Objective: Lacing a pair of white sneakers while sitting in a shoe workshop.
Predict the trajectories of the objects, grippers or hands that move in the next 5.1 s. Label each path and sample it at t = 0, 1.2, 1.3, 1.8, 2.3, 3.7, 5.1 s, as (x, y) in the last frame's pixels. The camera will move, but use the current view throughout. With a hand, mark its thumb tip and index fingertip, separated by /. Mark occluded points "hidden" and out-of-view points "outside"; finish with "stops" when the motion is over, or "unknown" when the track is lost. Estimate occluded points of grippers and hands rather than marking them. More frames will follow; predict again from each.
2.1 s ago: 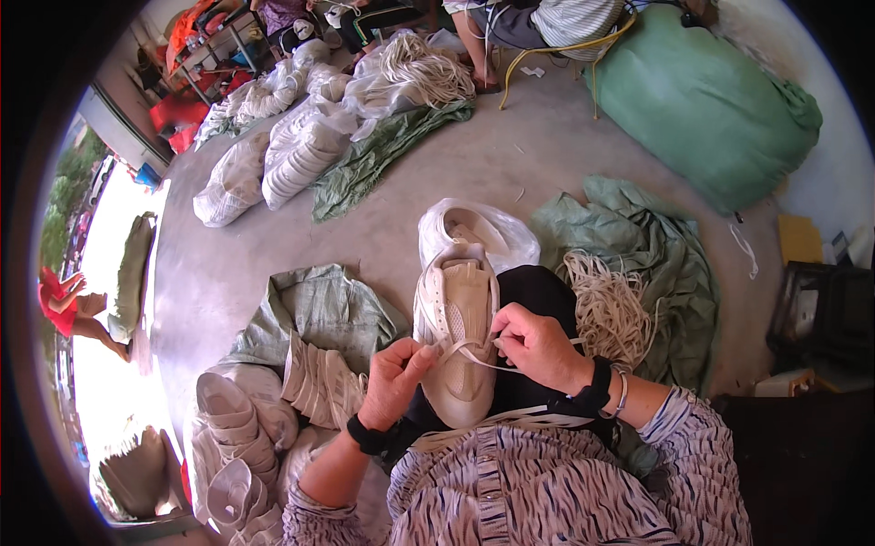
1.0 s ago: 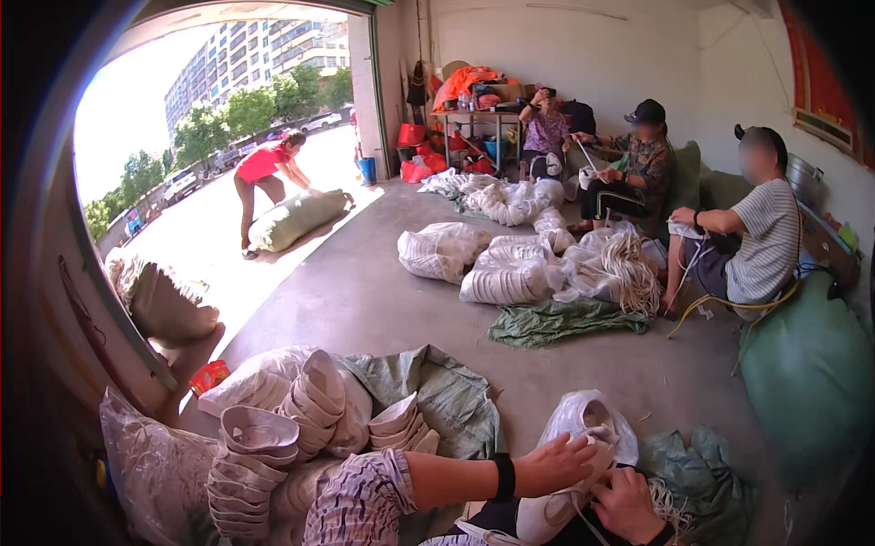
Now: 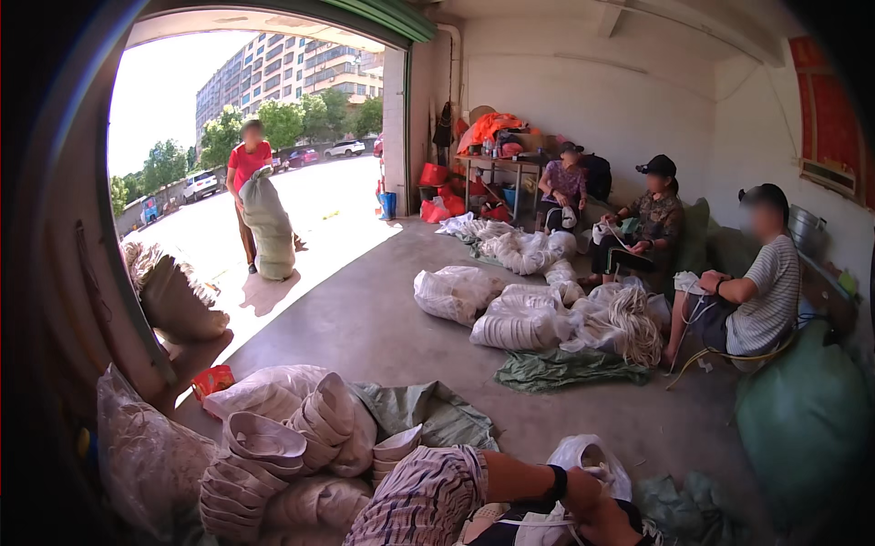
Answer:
white shoelace: (558, 523) (564, 525) (566, 522) (565, 526) (574, 535) (576, 524) (562, 517)
left hand: (580, 506)/(588, 500) (588, 474)/(591, 481) (592, 471)/(593, 479) (593, 479)/(590, 490) (610, 490)/(607, 500) (606, 485)/(606, 493) (512, 518)/(514, 513)
right hand: (584, 518)/(585, 514) (623, 479)/(619, 484) (594, 507)/(594, 505) (586, 539)/(584, 532) (585, 537)/(588, 535) (598, 498)/(594, 502) (606, 513)/(599, 522)

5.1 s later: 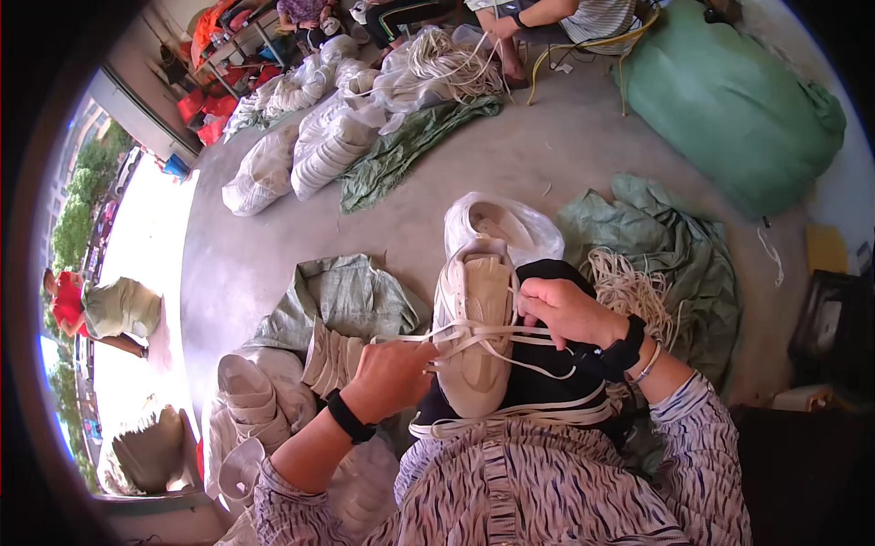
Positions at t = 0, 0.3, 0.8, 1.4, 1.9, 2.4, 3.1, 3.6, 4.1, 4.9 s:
white shoelace: (477, 332) (481, 325) (486, 329) (476, 327) (474, 324) (465, 325) (478, 332) (480, 329) (482, 327) (495, 322)
left hand: (428, 369)/(425, 361) (446, 313)/(440, 310) (449, 344)/(437, 341) (344, 241)/(346, 246) (316, 242)/(319, 241) (230, 262)/(234, 263) (440, 315)/(446, 312) (450, 328)/(450, 334) (456, 320)/(455, 327) (477, 314)/(474, 300)
right hand: (526, 297)/(527, 310) (555, 282)/(559, 284) (625, 272)/(620, 278) (542, 340)/(549, 333) (524, 343)/(529, 352) (545, 337)/(544, 340) (530, 327)/(524, 327) (522, 320)/(528, 319) (528, 323)/(522, 324) (528, 319)/(529, 308)

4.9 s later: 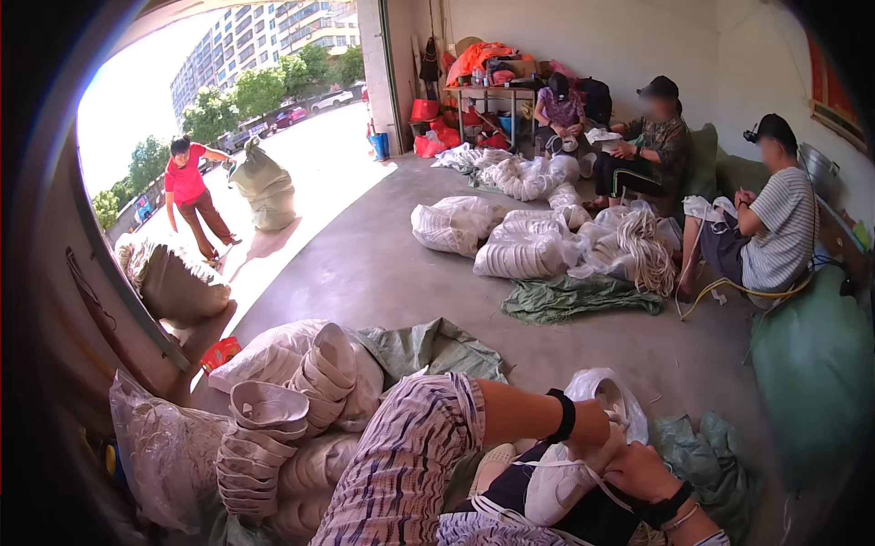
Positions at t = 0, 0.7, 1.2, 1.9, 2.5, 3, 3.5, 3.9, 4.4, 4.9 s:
white shoelace: (587, 468) (608, 477) (589, 461) (608, 474) (589, 465) (589, 461) (578, 465) (581, 465) (581, 462) (591, 455)
left hand: (583, 455)/(585, 445) (622, 432)/(614, 431) (620, 421)/(619, 430) (633, 442)/(634, 458) (563, 429)/(559, 446) (566, 448)/(567, 443) (549, 449)/(543, 442) (547, 453)/(536, 450) (547, 442)/(541, 437) (501, 298)/(504, 298)
right hand: (609, 479)/(613, 472) (649, 430)/(647, 435) (606, 443)/(605, 440) (666, 420)/(646, 438) (691, 463)/(678, 467) (635, 459)/(633, 461) (686, 484)/(678, 489) (592, 499)/(591, 517) (622, 496)/(622, 494) (607, 484)/(600, 477)

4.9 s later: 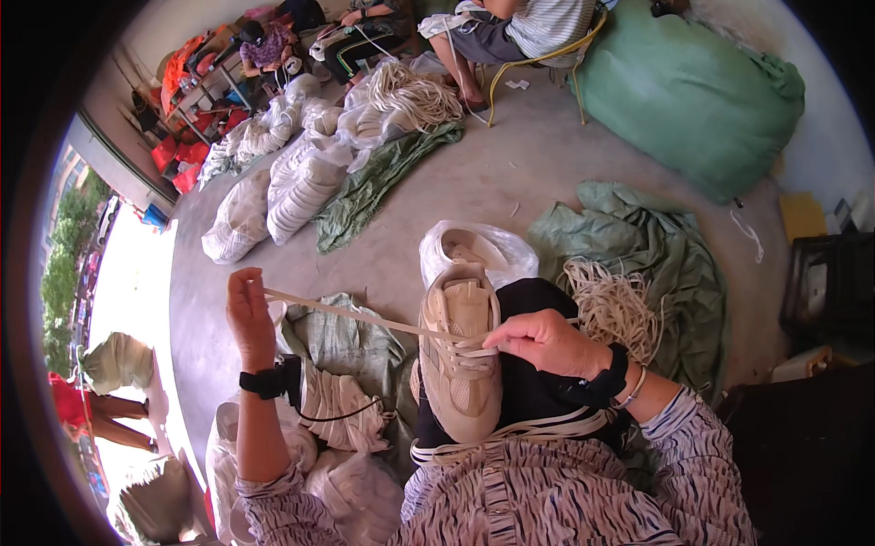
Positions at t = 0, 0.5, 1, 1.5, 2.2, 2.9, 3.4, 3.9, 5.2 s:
white shoelace: (457, 341) (454, 351) (461, 352) (458, 352) (461, 349) (446, 361) (451, 350) (470, 349) (472, 348)
left hand: (254, 279)/(258, 275) (296, 356)/(302, 357) (402, 336)/(407, 318) (409, 345)/(420, 350) (432, 339)/(432, 349) (437, 354)/(430, 340) (446, 333)/(439, 329) (445, 322)/(440, 319) (451, 336)/(451, 326)
right hand: (500, 356)/(488, 353) (571, 331)/(571, 345) (502, 339)/(504, 338) (497, 341)/(508, 346) (502, 343)/(499, 344) (476, 340)/(474, 335) (484, 333)/(485, 328) (491, 261)/(485, 271) (495, 306)/(484, 314)

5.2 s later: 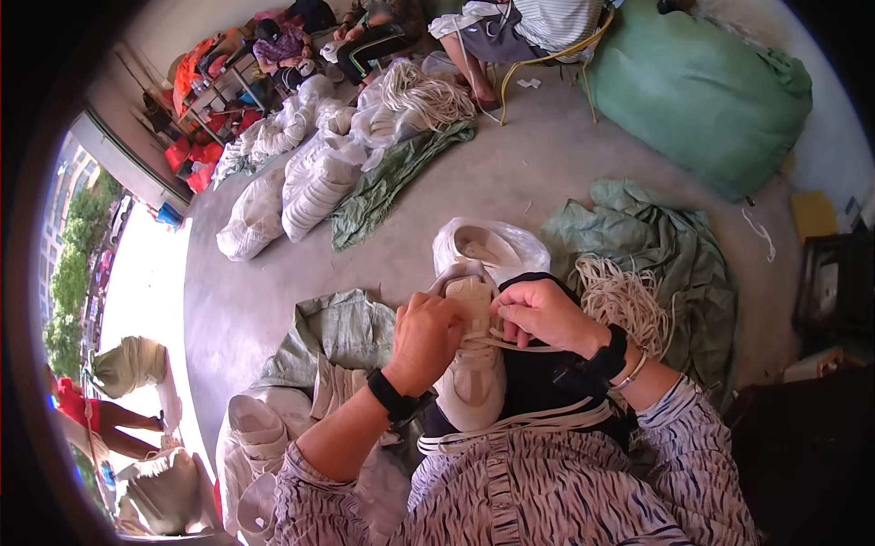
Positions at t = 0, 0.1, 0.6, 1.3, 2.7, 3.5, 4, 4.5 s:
white shoelace: (483, 341) (486, 345) (488, 340) (501, 347) (465, 341) (471, 334) (471, 335) (461, 332)
left hand: (462, 330)/(462, 320) (464, 328)/(468, 310) (472, 331)/(480, 315) (480, 360)/(492, 342) (463, 330)/(457, 324) (456, 326)/(457, 318) (414, 300)/(422, 311) (257, 322)/(260, 325)
right hand: (504, 300)/(494, 308) (498, 312)/(497, 321) (493, 320)/(502, 319) (488, 312)/(490, 315) (481, 317)/(482, 317) (482, 317)/(483, 312) (491, 334)/(503, 332) (716, 264)/(710, 265)

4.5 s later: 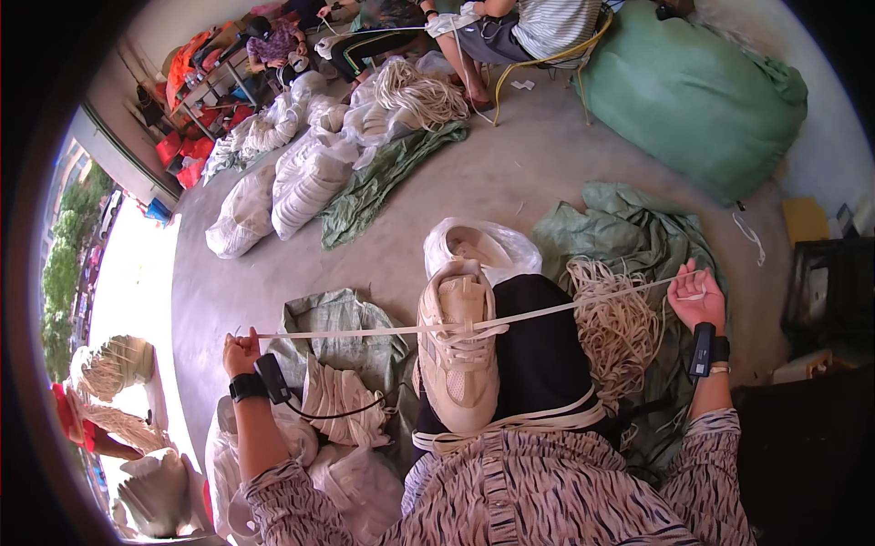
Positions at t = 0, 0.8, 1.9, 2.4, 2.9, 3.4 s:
white sneaker: (457, 348) (465, 346) (479, 343) (481, 341) (473, 337) (476, 331)
white shoelace: (462, 329) (477, 333) (492, 327) (501, 325) (478, 317) (489, 318)
left hand: (254, 312)/(256, 316) (445, 339)/(442, 329) (463, 333)/(455, 329) (464, 315)/(458, 311) (346, 296)/(350, 294) (461, 327)/(459, 326)
right hand: (714, 271)/(708, 272) (518, 365)/(505, 349) (523, 354)/(521, 343) (532, 316)/(528, 308) (533, 304)/(526, 301) (511, 336)/(515, 330)

